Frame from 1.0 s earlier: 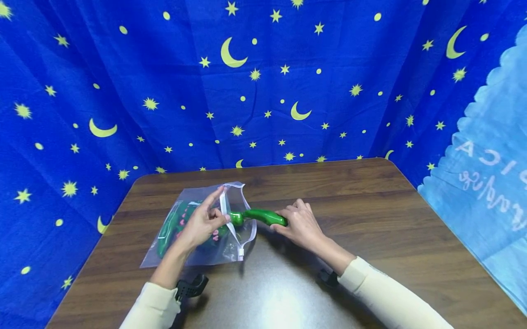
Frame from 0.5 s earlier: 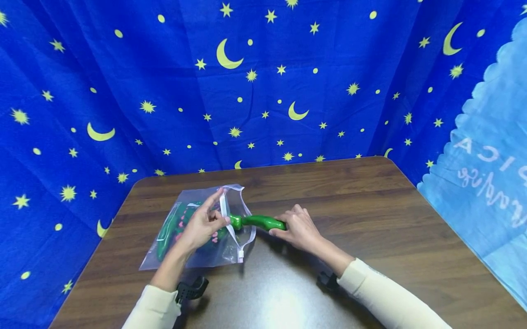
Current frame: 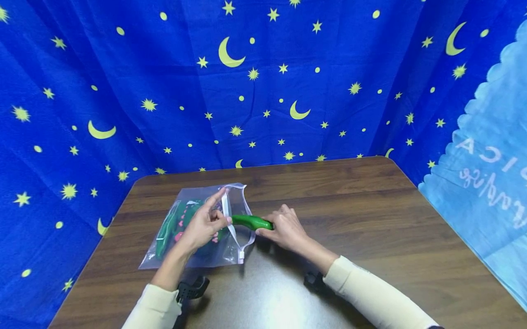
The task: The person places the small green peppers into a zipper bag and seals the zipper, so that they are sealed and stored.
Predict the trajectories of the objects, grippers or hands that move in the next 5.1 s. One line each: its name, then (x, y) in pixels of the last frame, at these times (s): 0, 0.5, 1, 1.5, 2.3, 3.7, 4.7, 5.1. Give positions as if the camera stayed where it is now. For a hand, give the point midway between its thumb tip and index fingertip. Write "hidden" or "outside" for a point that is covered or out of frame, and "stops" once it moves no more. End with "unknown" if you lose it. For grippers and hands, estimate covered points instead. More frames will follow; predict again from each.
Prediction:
small green pepper: (252, 221) (242, 214) (234, 215) (235, 222) (240, 219) (228, 213) (227, 217) (227, 217)
left hand: (226, 205) (227, 205) (225, 204) (226, 204) (233, 203) (232, 205) (225, 210) (227, 252)
right hand: (257, 227) (248, 218) (240, 221) (240, 224) (262, 228) (244, 217) (254, 242) (253, 257)

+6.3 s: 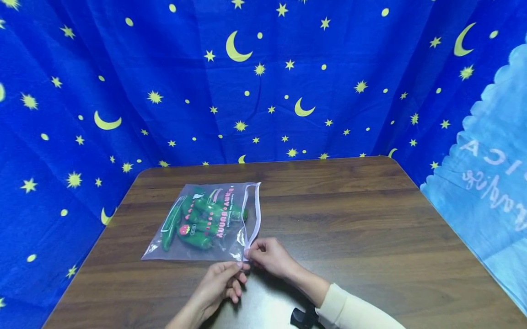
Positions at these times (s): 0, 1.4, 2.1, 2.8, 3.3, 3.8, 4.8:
clear zipper bag with pink print: (207, 222) (206, 222) (206, 224) (205, 224) (203, 226) (201, 227) (201, 231)
right hand: (246, 258) (243, 249) (244, 231) (248, 212) (247, 203) (247, 196) (248, 186)

